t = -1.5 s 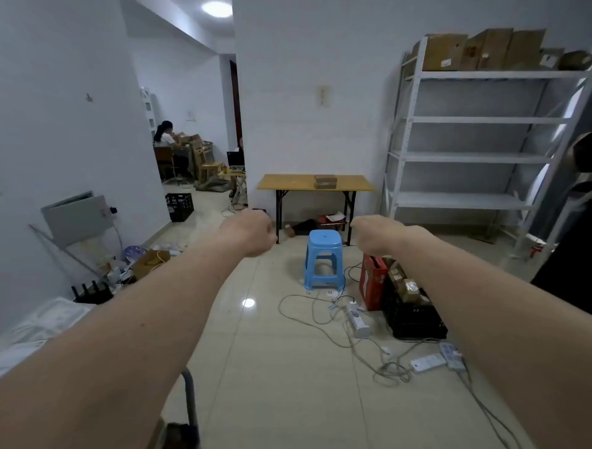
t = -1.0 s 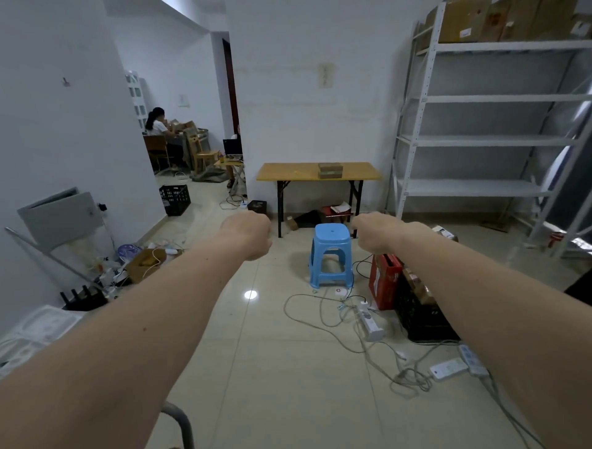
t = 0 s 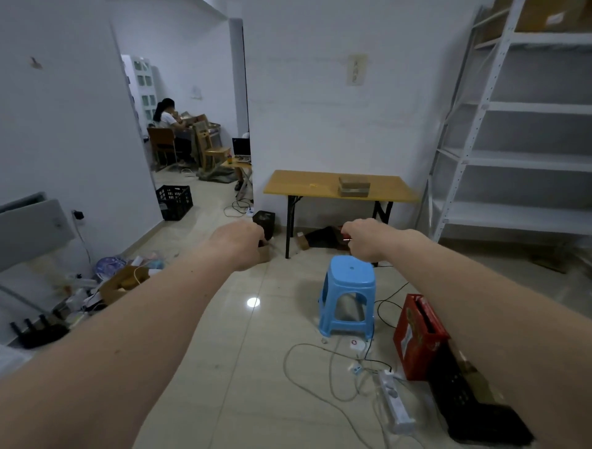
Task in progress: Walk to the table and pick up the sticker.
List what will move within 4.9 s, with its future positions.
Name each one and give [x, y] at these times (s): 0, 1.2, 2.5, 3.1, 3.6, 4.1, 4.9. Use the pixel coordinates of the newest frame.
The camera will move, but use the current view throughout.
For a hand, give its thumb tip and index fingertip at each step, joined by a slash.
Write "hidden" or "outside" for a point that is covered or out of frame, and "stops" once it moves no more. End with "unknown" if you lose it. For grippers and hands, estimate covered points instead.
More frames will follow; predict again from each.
left hand: [254, 246]/[263, 235] [252, 154]/[261, 154] [312, 147]/[315, 147] [337, 147]/[340, 148] [340, 149]/[342, 150] [344, 169]/[345, 167] [322, 184]/[321, 183]
right hand: [354, 242]/[347, 237] [295, 164]/[296, 160] [331, 151]/[330, 151] [348, 150]/[346, 151] [347, 155]/[346, 155] [350, 170]/[348, 170] [329, 184]/[326, 183]

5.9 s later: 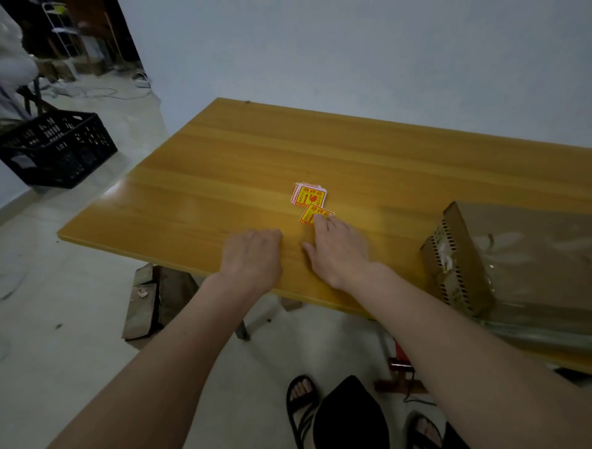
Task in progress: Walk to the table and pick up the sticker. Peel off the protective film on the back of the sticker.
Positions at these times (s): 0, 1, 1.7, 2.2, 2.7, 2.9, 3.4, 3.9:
yellow and red fragile sticker: [316, 215] [326, 256] [376, 297] [458, 375] [514, 378] [527, 394] [540, 354] [543, 357]
left hand: [268, 246]/[276, 235] [307, 282]/[305, 248] [375, 305]/[370, 284] [470, 383]/[467, 358] [533, 379]/[544, 372] [557, 395]/[578, 387] [534, 377]/[546, 364] [563, 367]/[575, 367]
right hand: [302, 238]/[315, 215] [321, 269]/[342, 250] [364, 330]/[371, 341] [478, 383]/[506, 400] [541, 391]/[555, 408] [558, 383]/[571, 394] [570, 369]/outside [578, 367]/[581, 363]

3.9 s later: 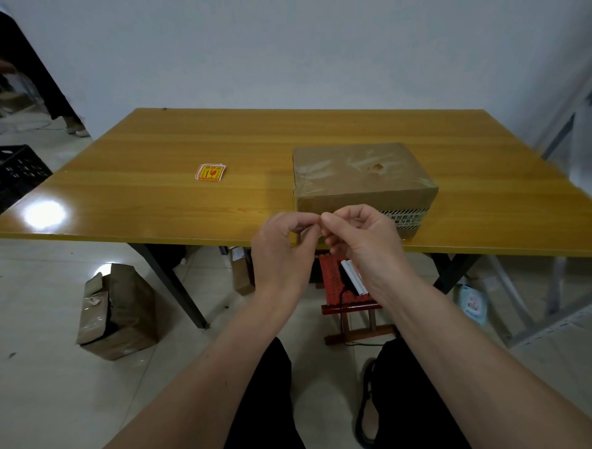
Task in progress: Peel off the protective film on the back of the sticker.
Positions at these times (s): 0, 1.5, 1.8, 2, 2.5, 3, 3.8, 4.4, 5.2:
yellow and red fragile sticker: [320, 225] [321, 219] [324, 218] [323, 214] [326, 213] [327, 220] [328, 220] [329, 224] [329, 226]
left hand: [321, 224]/[325, 220] [316, 223]/[318, 218] [315, 224]/[318, 217] [316, 218]/[317, 210] [322, 219]/[322, 211] [325, 223]/[326, 215] [332, 220]/[336, 214] [331, 216]/[334, 211] [327, 216]/[329, 212]
right hand: [321, 218]/[329, 218] [322, 212]/[317, 227] [321, 220]/[319, 228] [320, 225]/[317, 223] [322, 216]/[323, 216] [326, 208]/[327, 218] [327, 213]/[327, 218] [332, 210]/[330, 219] [328, 214]/[329, 221]

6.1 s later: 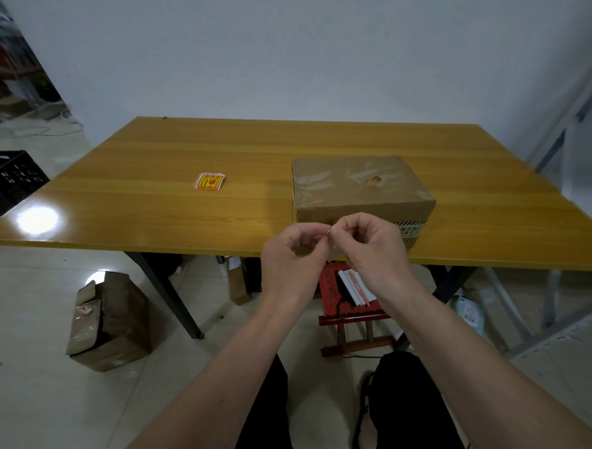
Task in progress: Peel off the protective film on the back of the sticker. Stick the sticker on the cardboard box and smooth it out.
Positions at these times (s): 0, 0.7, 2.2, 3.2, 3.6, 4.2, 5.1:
yellow and red fragile sticker: [330, 236] [333, 227] [412, 144] [395, 137] [384, 136] [370, 151] [325, 156]
white sticker backing film: hidden [338, 228] [448, 193] hidden hidden hidden hidden
left hand: [333, 235]/[335, 228] [324, 232]/[329, 233] [388, 132]/[385, 133] [370, 117]/[383, 108] [356, 117]/[367, 108] [332, 131]/[342, 143] [316, 153]/[307, 154]
right hand: [331, 230]/[329, 236] [330, 240]/[333, 245] [450, 197]/[448, 205] [400, 145]/[395, 165] [381, 154]/[387, 169] [383, 161]/[383, 164] [333, 148]/[338, 158]

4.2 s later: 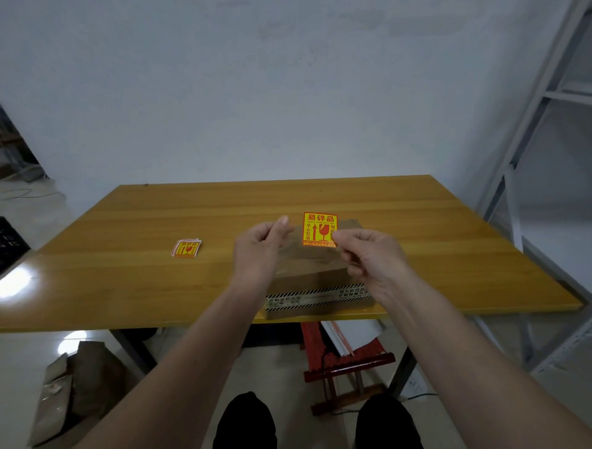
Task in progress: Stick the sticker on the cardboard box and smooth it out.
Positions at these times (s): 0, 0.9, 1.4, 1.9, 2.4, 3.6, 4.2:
yellow and red fragile sticker: [320, 230] [287, 229] [298, 238] [296, 240] [298, 239] [306, 233] [306, 233]
left hand: [285, 217]/[295, 225] [278, 226]/[271, 227] [288, 233]/[280, 231] [288, 235]/[284, 235] [283, 238]/[280, 235] [305, 268]/[297, 229] [309, 273]/[296, 231]
right hand: [331, 238]/[332, 240] [292, 222]/[297, 231] [301, 227]/[307, 237] [300, 231]/[308, 238] [293, 238]/[312, 238] [296, 242]/[303, 237] [304, 252]/[303, 242]

